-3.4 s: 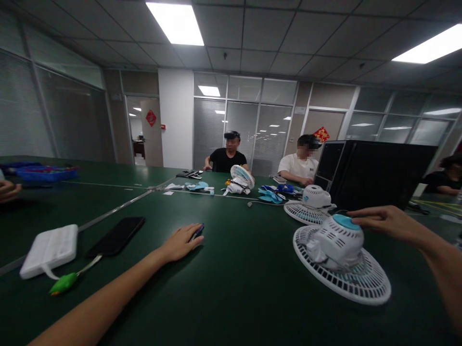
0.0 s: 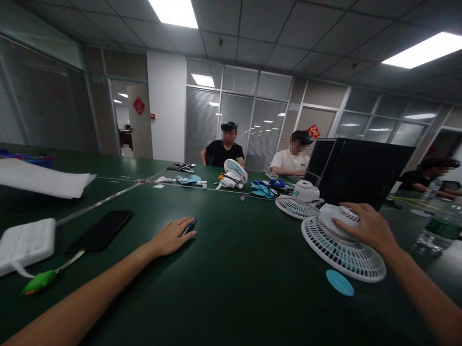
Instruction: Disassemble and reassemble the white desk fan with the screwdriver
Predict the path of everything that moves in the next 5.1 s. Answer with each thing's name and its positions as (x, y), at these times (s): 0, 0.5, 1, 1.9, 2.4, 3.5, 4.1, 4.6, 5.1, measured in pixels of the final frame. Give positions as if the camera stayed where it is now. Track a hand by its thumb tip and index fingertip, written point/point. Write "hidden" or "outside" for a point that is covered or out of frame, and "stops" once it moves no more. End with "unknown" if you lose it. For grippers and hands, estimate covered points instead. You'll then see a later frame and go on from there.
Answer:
white desk fan: (339, 240) (321, 215) (314, 219) (300, 225) (250, 252) (251, 252) (255, 259) stops
purple-handled screwdriver: (191, 226) (189, 227) (191, 226) (190, 224) (191, 220) (311, 204) (332, 221) (326, 234) (333, 234)
left hand: (195, 231)/(194, 219) (195, 232)/(195, 219) (195, 232)/(195, 219) (188, 227)/(192, 219) (187, 221)/(190, 216) (251, 227)/(248, 200) (266, 240)/(255, 207) (263, 242)/(251, 210) (262, 242)/(252, 211)
right hand: (336, 216)/(341, 206) (344, 213)/(338, 217) unknown

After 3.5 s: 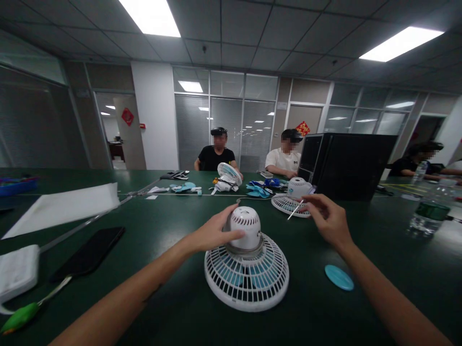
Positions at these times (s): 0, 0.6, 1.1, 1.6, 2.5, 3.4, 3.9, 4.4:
white desk fan: (246, 258) (250, 264) stops
purple-handled screwdriver: (303, 201) (327, 215) (323, 229) (330, 228) (330, 234) (310, 229) (292, 217) (267, 219)
left hand: (245, 231)/(241, 203) (260, 243)/(248, 210) (258, 246)/(244, 213) stops
right hand: (302, 205)/(301, 200) (318, 215)/(324, 216) (317, 229)/(321, 232) (323, 227)/(327, 227) (327, 237)/(332, 242) (303, 230)/(302, 233) (280, 221)/(281, 225) (262, 224)/(251, 222)

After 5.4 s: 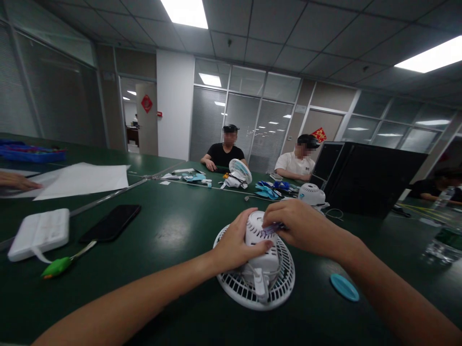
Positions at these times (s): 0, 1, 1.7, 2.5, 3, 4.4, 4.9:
purple-handled screwdriver: (270, 229) (308, 189) (314, 190) (281, 193) (278, 194) (268, 196) (277, 195)
left hand: (271, 244)/(260, 211) (268, 244)/(267, 231) (266, 242)/(265, 232) (266, 242)/(263, 228) (266, 243)/(258, 223) (268, 233)/(266, 224) (269, 222)/(266, 229)
right hand: (275, 229)/(264, 232) (289, 181)/(289, 195) (294, 195)/(297, 184) (281, 187)/(272, 196) (275, 189)/(269, 200) (264, 194)/(253, 176) (270, 185)/(269, 180)

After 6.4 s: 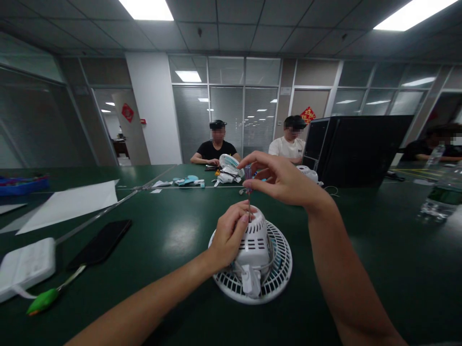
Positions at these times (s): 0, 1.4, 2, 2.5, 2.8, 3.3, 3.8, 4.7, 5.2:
right hand: (242, 184)/(237, 172) (243, 178)/(247, 173) (245, 177)/(251, 174) (245, 178)/(259, 178) (249, 178)/(254, 177) (248, 176)/(261, 175) (252, 180)/(252, 166) (252, 187)/(253, 179) (250, 181)/(261, 178)

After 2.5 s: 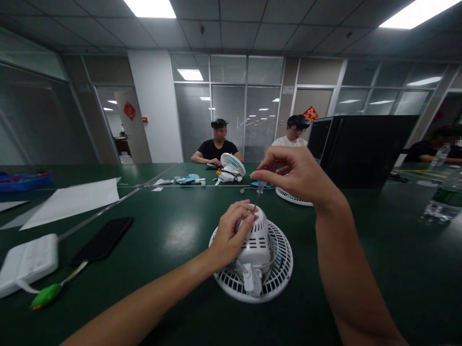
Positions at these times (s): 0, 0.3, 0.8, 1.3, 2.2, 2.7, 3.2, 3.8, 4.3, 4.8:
round light blue cap: hidden hidden hidden hidden hidden hidden (340, 264) (340, 264) (344, 266) (301, 221)
purple-handled screwdriver: (260, 190) (259, 192) (256, 191) (257, 191) (250, 193) (254, 191) (290, 188) (298, 254) (295, 252) (295, 252)
left hand: (252, 217)/(257, 224) (254, 217)/(255, 226) (254, 216)/(257, 225) (253, 216)/(257, 225) (253, 216)/(258, 224) (253, 220)/(250, 224) (254, 221)/(251, 227) (254, 221)/(251, 227) (254, 221)/(251, 227) (256, 225)/(246, 211)
right hand: (248, 176)/(261, 177) (251, 177)/(256, 176) (250, 175)/(263, 173) (255, 178)/(254, 165) (254, 186)/(255, 178) (252, 180)/(263, 176) (281, 167)/(286, 168) (285, 234)/(293, 234) (340, 272)/(330, 253) (302, 228)/(294, 213)

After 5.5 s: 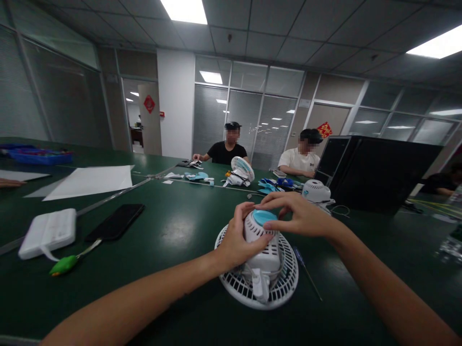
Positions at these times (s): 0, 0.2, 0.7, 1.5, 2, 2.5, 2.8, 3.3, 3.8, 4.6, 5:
left hand: (271, 237)/(255, 206) (271, 237)/(256, 206) (270, 236)/(261, 212) (268, 220)/(264, 211) (270, 219)/(268, 210) (273, 217)/(272, 207) (268, 218)/(274, 208) (261, 216)/(278, 207) (261, 212)/(270, 208) (258, 205)/(268, 205) (261, 211)/(266, 206)
right hand: (262, 226)/(251, 213) (260, 228)/(250, 215) (263, 221)/(254, 211) (265, 233)/(267, 211) (264, 237)/(266, 215) (264, 237)/(265, 215) (265, 237)/(266, 215) (265, 238)/(266, 215) (265, 236)/(265, 215) (265, 236)/(271, 211) (266, 234)/(271, 211)

